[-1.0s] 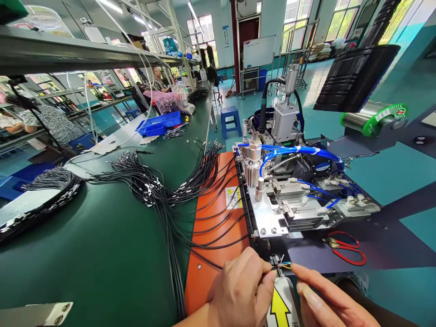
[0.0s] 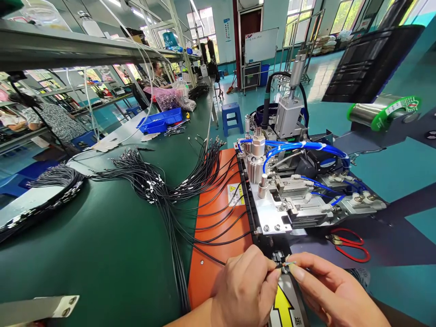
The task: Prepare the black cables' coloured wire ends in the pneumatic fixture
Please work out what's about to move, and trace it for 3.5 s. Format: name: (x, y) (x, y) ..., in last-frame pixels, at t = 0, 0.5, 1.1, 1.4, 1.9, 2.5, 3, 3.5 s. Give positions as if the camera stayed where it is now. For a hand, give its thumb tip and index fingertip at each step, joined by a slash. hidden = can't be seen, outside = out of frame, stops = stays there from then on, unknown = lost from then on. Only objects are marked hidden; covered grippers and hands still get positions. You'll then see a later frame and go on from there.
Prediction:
left hand: (272, 273)/(275, 274) (272, 273)/(275, 275) (272, 272)/(275, 274) (273, 274)/(275, 276) (277, 283)/(273, 290) (276, 279)/(276, 282) stops
right hand: (288, 270)/(281, 266) (290, 270)/(281, 265) (291, 271)/(281, 267) (288, 268)/(279, 266) (291, 280)/(288, 286) (301, 263)/(296, 265) (305, 268)/(294, 257) (303, 269)/(294, 260)

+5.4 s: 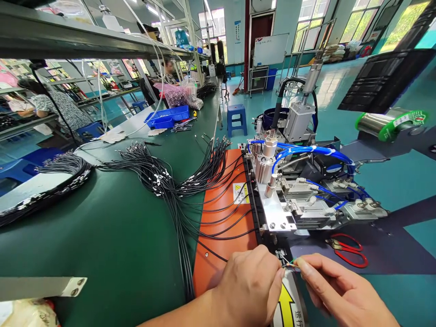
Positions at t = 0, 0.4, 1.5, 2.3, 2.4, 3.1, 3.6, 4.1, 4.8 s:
left hand: (281, 274)/(277, 278) (281, 278)/(277, 287) (280, 271)/(282, 272) (271, 263)/(284, 255) (270, 263)/(282, 255) (270, 263)/(280, 257) (270, 264)/(280, 257) (272, 262)/(279, 259) (272, 262)/(277, 262)
right hand: (301, 268)/(293, 270) (296, 256)/(305, 287) (294, 259)/(290, 268) (287, 247)/(284, 257) (287, 248)/(284, 258) (286, 250)/(282, 254) (287, 249)/(284, 259) (291, 258)/(282, 259) (291, 259)/(290, 264)

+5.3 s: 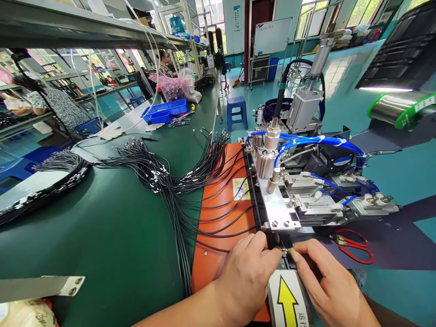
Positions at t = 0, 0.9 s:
right hand: (294, 254)/(294, 260) (296, 256)/(289, 243)

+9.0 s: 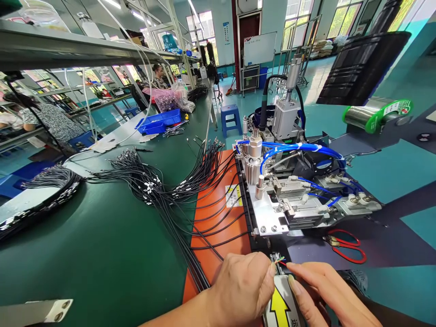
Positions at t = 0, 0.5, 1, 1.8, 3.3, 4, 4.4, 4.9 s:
left hand: (272, 272)/(265, 286) (273, 274)/(265, 287) (275, 284)/(279, 281) (271, 283)/(271, 288) (273, 286)/(272, 290) (272, 281)/(268, 289) stops

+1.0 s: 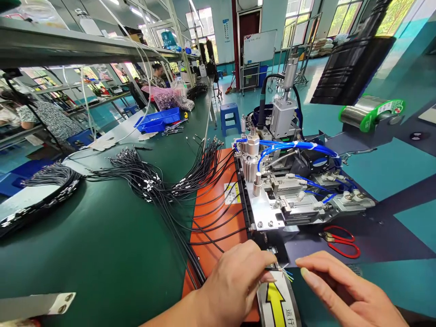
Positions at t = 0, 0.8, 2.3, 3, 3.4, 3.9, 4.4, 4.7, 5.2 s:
left hand: (270, 276)/(275, 274) (267, 276)/(266, 281) (268, 278)/(267, 282) (268, 274)/(263, 282) (267, 273)/(263, 280) (267, 273)/(262, 280) (266, 274)/(264, 277) (265, 273)/(265, 276) (261, 263)/(263, 268)
right hand: (303, 278)/(293, 262) (281, 267)/(284, 283) (281, 264)/(285, 282) (282, 266)/(284, 278) (282, 266)/(282, 279) (279, 273)/(274, 270) (276, 270)/(271, 271) (276, 271)/(269, 269) (272, 261)/(267, 264)

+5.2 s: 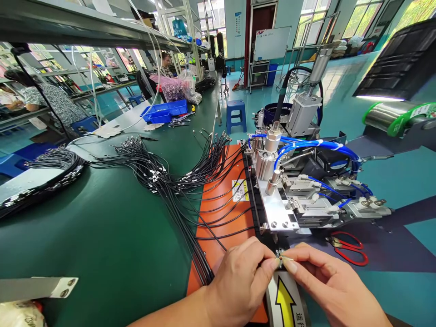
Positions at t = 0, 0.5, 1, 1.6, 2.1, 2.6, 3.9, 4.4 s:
left hand: (274, 263)/(274, 269) (277, 270)/(276, 275) (277, 274)/(274, 278) (270, 267)/(282, 262) (265, 260)/(278, 258) (265, 258)/(277, 257) (269, 257)/(276, 256) (270, 257)/(276, 256)
right hand: (286, 263)/(278, 265) (292, 278)/(283, 264) (292, 270)/(289, 275) (292, 255)/(288, 261) (290, 249)/(283, 252) (289, 252)/(281, 250) (290, 253)/(282, 253) (289, 251)/(282, 254)

